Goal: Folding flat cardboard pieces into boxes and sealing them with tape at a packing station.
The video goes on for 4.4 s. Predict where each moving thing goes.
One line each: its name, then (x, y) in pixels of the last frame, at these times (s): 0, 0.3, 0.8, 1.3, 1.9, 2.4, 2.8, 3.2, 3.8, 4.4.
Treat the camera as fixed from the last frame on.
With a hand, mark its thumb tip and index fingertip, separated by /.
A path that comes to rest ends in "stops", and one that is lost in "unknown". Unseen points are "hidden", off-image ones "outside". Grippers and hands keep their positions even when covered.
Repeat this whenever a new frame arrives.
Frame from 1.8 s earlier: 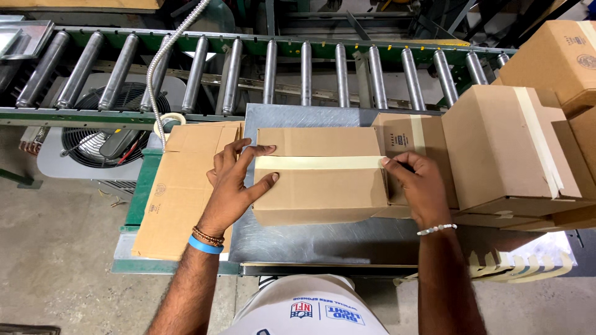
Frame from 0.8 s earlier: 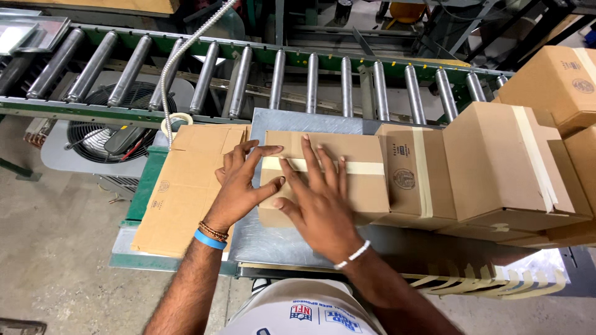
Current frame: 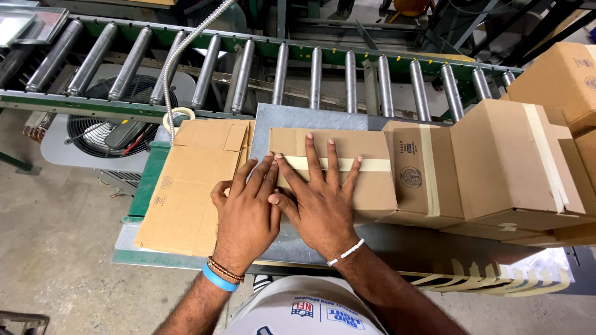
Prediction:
small brown cardboard box: (332, 175) (332, 175) (332, 175) (332, 175) (328, 177) (308, 168) (313, 177) (314, 169) (312, 194) (313, 193)
strip of masking tape: (332, 165) (333, 165) (331, 165) (331, 165) (327, 165) (312, 193) (313, 196) hidden hidden hidden
left hand: (275, 195)/(278, 165) (276, 193)/(278, 166) (283, 191)/(277, 168) (283, 197)/(288, 161) (309, 186)/(261, 154) (286, 188)/(240, 176) (254, 175)/(245, 174) (192, 173)/(239, 183) (265, 207)/(254, 179) (282, 203)/(274, 172)
right hand: (268, 198)/(280, 159) (283, 197)/(295, 160) (336, 190)/(347, 157) (374, 181)/(382, 175) (377, 174)/(371, 193) (363, 206)/(365, 176) (369, 211)/(368, 194) (407, 214)/(378, 203) (359, 213)/(352, 195) (340, 197)/(375, 157)

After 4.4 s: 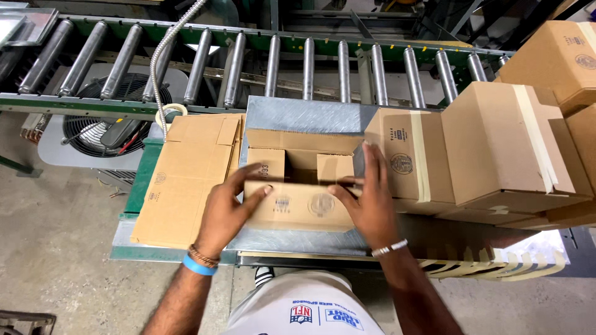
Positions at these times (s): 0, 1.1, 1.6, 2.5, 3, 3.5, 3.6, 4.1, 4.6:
strip of masking tape: hidden hidden (418, 266) (418, 266) (413, 272) (414, 277) (418, 285) (526, 302) (510, 287)
left hand: (272, 193)/(264, 163) (301, 232)/(285, 171) (297, 230)/(297, 179) (288, 229)/(294, 179) (290, 228)/(296, 179) (292, 228)/(297, 178) stops
right hand: (330, 186)/(363, 144) (343, 193)/(345, 179) (449, 280)/(450, 275) (387, 289)/(387, 279) (398, 290)/(398, 296) (410, 298)/(409, 301) (417, 313)/(417, 311) outside outside

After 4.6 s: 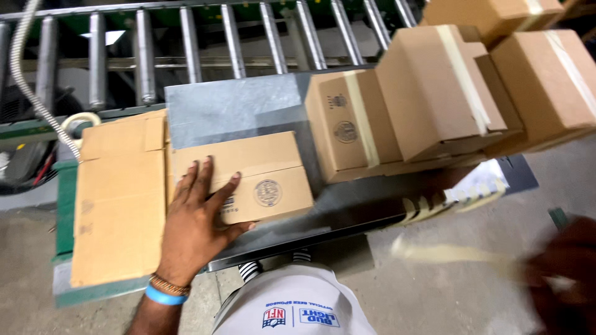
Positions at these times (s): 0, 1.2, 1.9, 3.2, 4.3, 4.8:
strip of masking tape: (456, 254) (249, 207) (209, 188) (223, 166) (223, 174) (224, 174)
left hand: (251, 227)/(238, 175) (263, 248)/(248, 249) (172, 241)/(168, 232) (162, 186)/(151, 179) (158, 204)/(168, 183) (200, 202)/(168, 162)
right hand: (528, 267)/(528, 269) (263, 151)/(270, 158) (280, 132)/(283, 137) (302, 124)/(314, 136) (302, 124)/(317, 144) (306, 122)/(318, 143)

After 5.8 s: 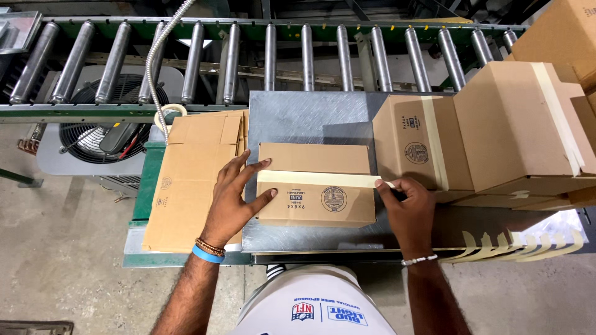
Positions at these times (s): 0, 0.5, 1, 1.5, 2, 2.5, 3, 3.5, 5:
left hand: (276, 192)/(270, 160) (276, 191)/(269, 160) (275, 196)/(280, 165) (273, 194)/(278, 165) (273, 194)/(278, 165) (274, 193)/(276, 162) (376, 223)/(375, 181) (309, 197)/(287, 168) (261, 193)/(260, 161)
right hand: (381, 180)/(386, 193) (378, 183)/(382, 195) (380, 183)/(382, 195) (382, 176)/(382, 188) (387, 174)/(385, 189) (378, 181)/(382, 194) (378, 180)/(384, 192) (377, 181)/(379, 193) (350, 207)/(356, 212)

